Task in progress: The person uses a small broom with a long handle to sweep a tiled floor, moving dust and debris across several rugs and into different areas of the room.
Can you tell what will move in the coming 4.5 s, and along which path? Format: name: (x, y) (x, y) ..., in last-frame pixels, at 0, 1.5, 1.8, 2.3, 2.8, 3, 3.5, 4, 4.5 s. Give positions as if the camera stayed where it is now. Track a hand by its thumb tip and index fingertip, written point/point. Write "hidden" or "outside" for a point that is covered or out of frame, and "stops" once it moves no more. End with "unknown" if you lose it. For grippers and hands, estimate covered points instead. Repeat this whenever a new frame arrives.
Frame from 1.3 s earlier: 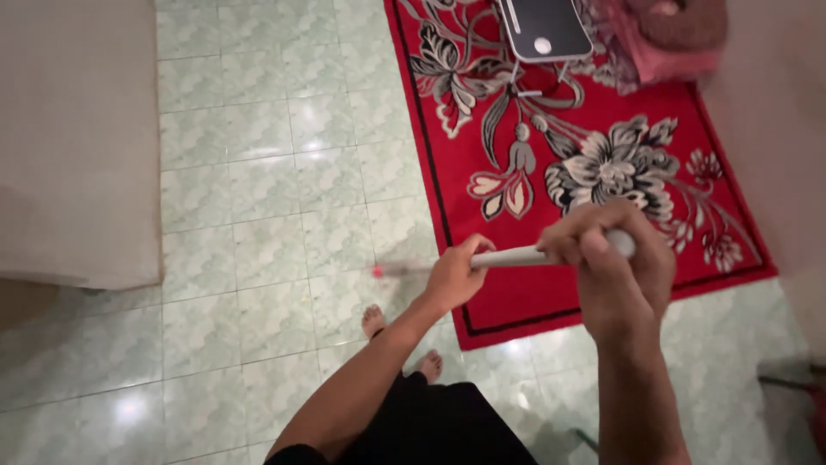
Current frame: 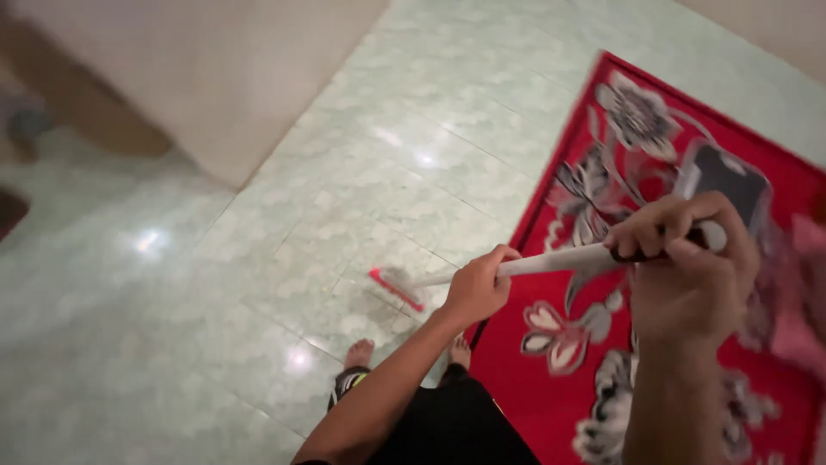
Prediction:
long-handled broom with red head: (516, 267) outside outside outside outside outside outside (471, 454) outside
left hand: (505, 276)/(515, 258) (478, 411)/(453, 396) (452, 413)/(420, 418) outside/(419, 463) (435, 438)/(426, 424) (464, 402)/(451, 387) (435, 462)/(422, 447) (445, 393)/(443, 385) (438, 444)/(432, 432)
right hand: (674, 250)/(672, 245) outside outside outside outside outside outside outside outside

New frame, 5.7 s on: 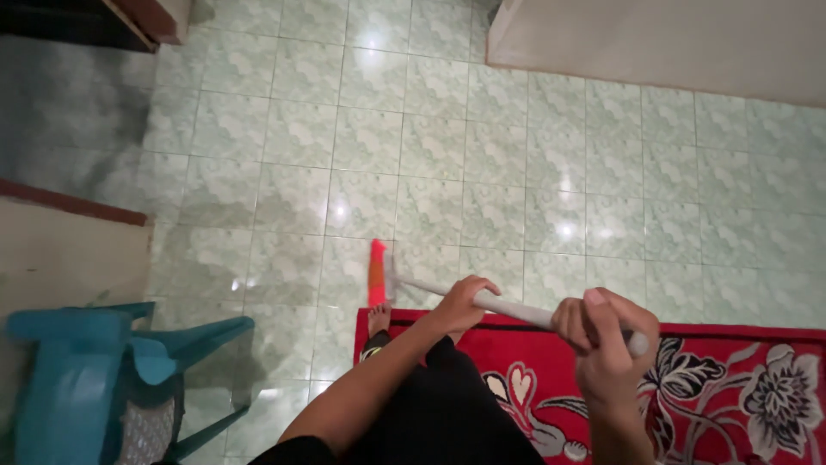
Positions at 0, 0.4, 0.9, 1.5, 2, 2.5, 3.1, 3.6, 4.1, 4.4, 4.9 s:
long-handled broom with red head: (490, 302) (554, 292) (588, 318) (690, 284) (684, 278) (685, 241) (560, 160) (581, 110) (627, 106) (661, 58) (631, 40)
left hand: (479, 307)/(496, 295) (539, 294)/(555, 280) (559, 318)/(568, 313) (650, 288)/(657, 279) (638, 282)/(640, 272) (635, 248)/(646, 234) (529, 193)/(546, 179) (552, 155)/(565, 147) (590, 154)/(613, 143) (609, 117)/(629, 104) (586, 99)/(609, 86)
right hand: (596, 294)/(594, 340) (650, 308)/(650, 347) (779, 314)/(767, 352) outside outside outside (671, 91)/(662, 130) outside/(784, 46) (761, 23)/(754, 54) outside outside

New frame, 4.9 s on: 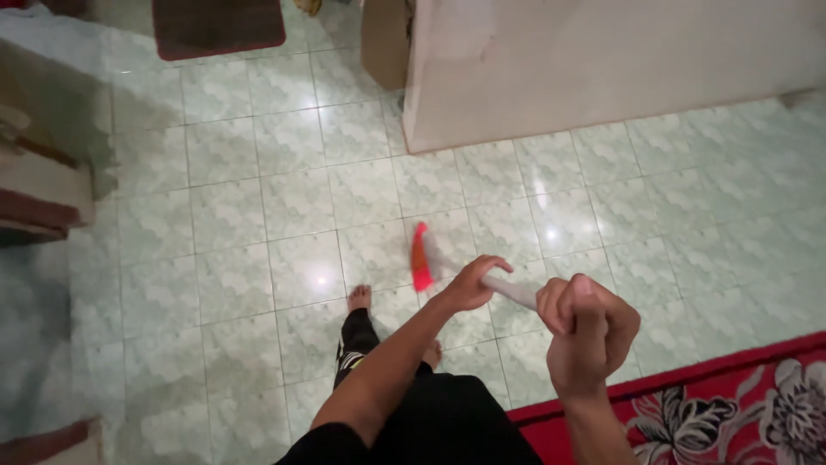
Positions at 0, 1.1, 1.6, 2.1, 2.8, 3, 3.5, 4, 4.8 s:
long-handled broom with red head: (498, 285) (416, 172) (472, 154) (512, 104) (575, 53) (540, 65) (558, 55) (517, 153) (532, 146)
left hand: (486, 287)/(507, 271) (430, 207)/(449, 195) (468, 197)/(480, 189) (486, 155)/(500, 151) (544, 119)/(558, 115) (510, 135)/(516, 139) (541, 122)/(549, 118) (479, 216)/(479, 224) (500, 199)/(509, 211)
right hand: (589, 282)/(576, 329) (485, 103)/(467, 155) (563, 63)/(547, 102) (695, 3)/(653, 43) outside outside outside (685, 64)/(622, 84) (584, 99)/(533, 106)

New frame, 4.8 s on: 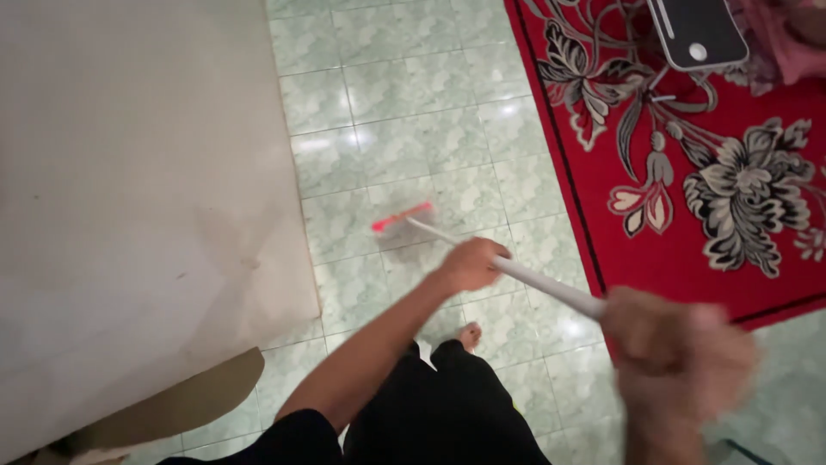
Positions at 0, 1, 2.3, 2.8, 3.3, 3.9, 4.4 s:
long-handled broom with red head: (508, 267) (606, 266) (675, 213) (716, 213) (738, 165) (770, 123) (744, 35)
left hand: (498, 272)/(509, 262) (558, 272)/(570, 265) (622, 246)/(628, 246) (644, 241)/(644, 242) (661, 195)/(668, 196) (694, 172)/(694, 176) (671, 98)/(680, 99)
right hand: (690, 316)/(672, 362) outside/(812, 373) outside outside outside outside outside

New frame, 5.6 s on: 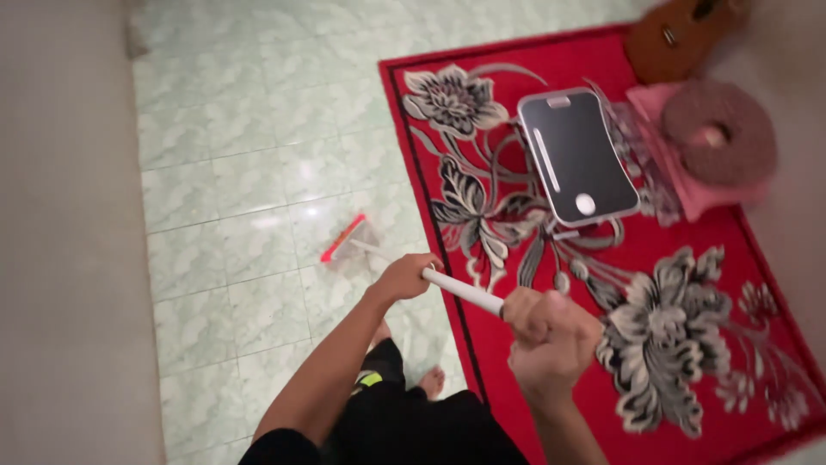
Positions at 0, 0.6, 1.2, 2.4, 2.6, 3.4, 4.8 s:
long-handled broom with red head: (439, 279) (340, 199) (292, 193) (454, 223) (450, 175) (432, 135) (310, 163)
left hand: (430, 278)/(442, 267) (367, 211)/(368, 206) (314, 219)/(312, 206) (429, 243)/(419, 234) (425, 199)/(416, 188) (415, 168)/(406, 161) (319, 182)/(311, 182)
right hand: (564, 300)/(551, 337) (313, 100)/(321, 121) (192, 65)/(241, 88) (463, 165)/(498, 147) (462, 115)/(496, 103) (433, 15)/(456, 9) (290, 33)/(318, 37)

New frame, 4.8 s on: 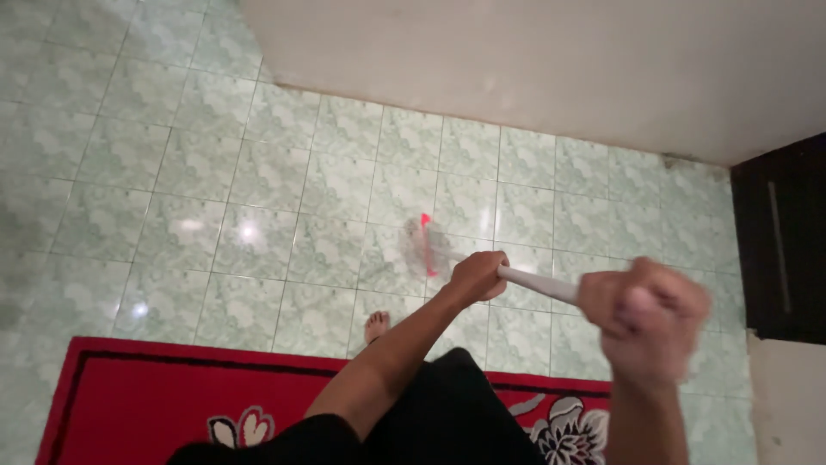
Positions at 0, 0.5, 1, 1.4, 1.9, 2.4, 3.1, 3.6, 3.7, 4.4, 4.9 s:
long-handled broom with red head: (512, 275) (469, 238) (545, 151) (480, 128) (485, 43) (447, 36) outside outside outside outside outside
left hand: (498, 279)/(501, 272) (456, 256)/(459, 249) (513, 188)/(516, 187) (459, 171)/(466, 158) (478, 108)/(485, 97) (443, 103)/(451, 86) (468, 62)/(473, 56) (545, 61)/(547, 59) (554, 59)/(553, 60) (543, 66)/(550, 62) (546, 47)/(544, 51)
right hand: (639, 294)/(634, 324) (576, 181)/(573, 224) (700, 58)/(688, 103) (563, 27)/(572, 61) outside outside outside outside outside outside outside

